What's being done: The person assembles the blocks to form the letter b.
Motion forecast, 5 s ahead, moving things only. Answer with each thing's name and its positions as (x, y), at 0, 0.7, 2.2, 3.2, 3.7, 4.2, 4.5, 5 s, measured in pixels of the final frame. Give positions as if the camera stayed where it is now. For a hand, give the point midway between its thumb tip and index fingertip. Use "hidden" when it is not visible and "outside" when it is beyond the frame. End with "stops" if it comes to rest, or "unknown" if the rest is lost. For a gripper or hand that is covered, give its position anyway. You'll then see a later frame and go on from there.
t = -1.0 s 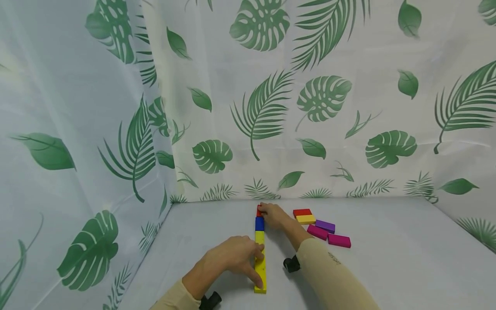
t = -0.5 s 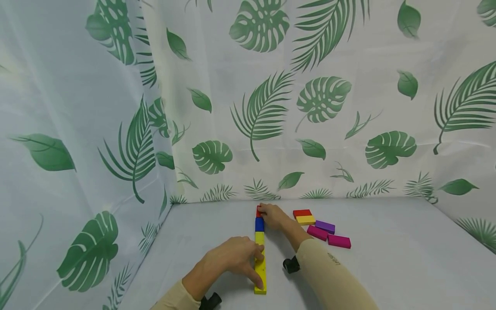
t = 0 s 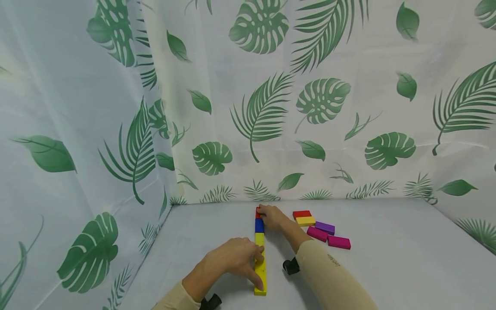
right hand: (266, 213) (266, 214) (270, 213) (281, 211) (286, 211) (291, 212) (294, 213) (297, 215)

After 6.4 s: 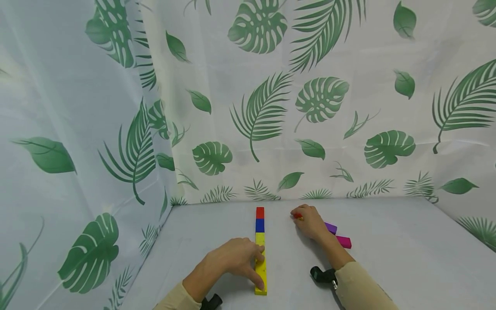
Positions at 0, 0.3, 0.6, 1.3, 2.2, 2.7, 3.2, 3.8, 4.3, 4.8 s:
red block: (297, 215) (297, 215) (296, 214) (297, 207) (289, 209) (287, 215) (285, 220) (283, 227) (281, 231) (280, 234)
right hand: (300, 216) (301, 216) (301, 214) (300, 206) (292, 206) (291, 213) (288, 220) (286, 227) (285, 231) (283, 235)

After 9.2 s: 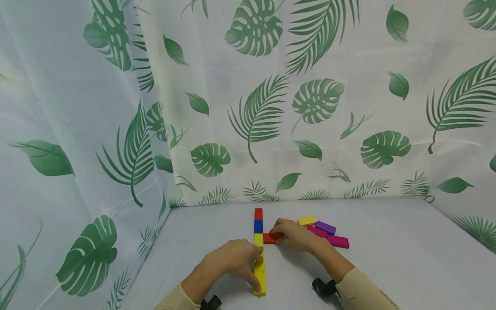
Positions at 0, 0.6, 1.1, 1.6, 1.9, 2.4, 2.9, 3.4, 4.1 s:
right hand: (281, 239) (280, 239) (279, 236) (287, 226) (289, 223) (295, 221) (300, 221) (303, 222) (307, 223)

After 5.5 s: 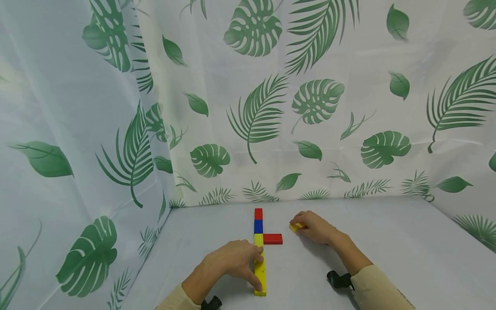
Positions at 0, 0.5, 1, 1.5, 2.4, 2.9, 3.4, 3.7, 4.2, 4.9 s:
yellow block: (296, 226) (294, 228) (294, 229) (293, 231) (293, 234) (293, 236) (293, 237) (293, 238) stops
right hand: (301, 228) (300, 229) (299, 230) (298, 231) (297, 233) (296, 234) (295, 234) (295, 235) stops

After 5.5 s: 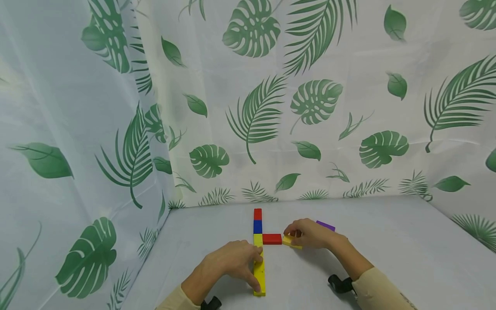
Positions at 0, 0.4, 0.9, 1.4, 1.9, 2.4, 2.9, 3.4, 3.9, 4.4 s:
right hand: (295, 240) (294, 240) (295, 241) (295, 241) (295, 242) (294, 240) (299, 226) (305, 219) (313, 216) (320, 215)

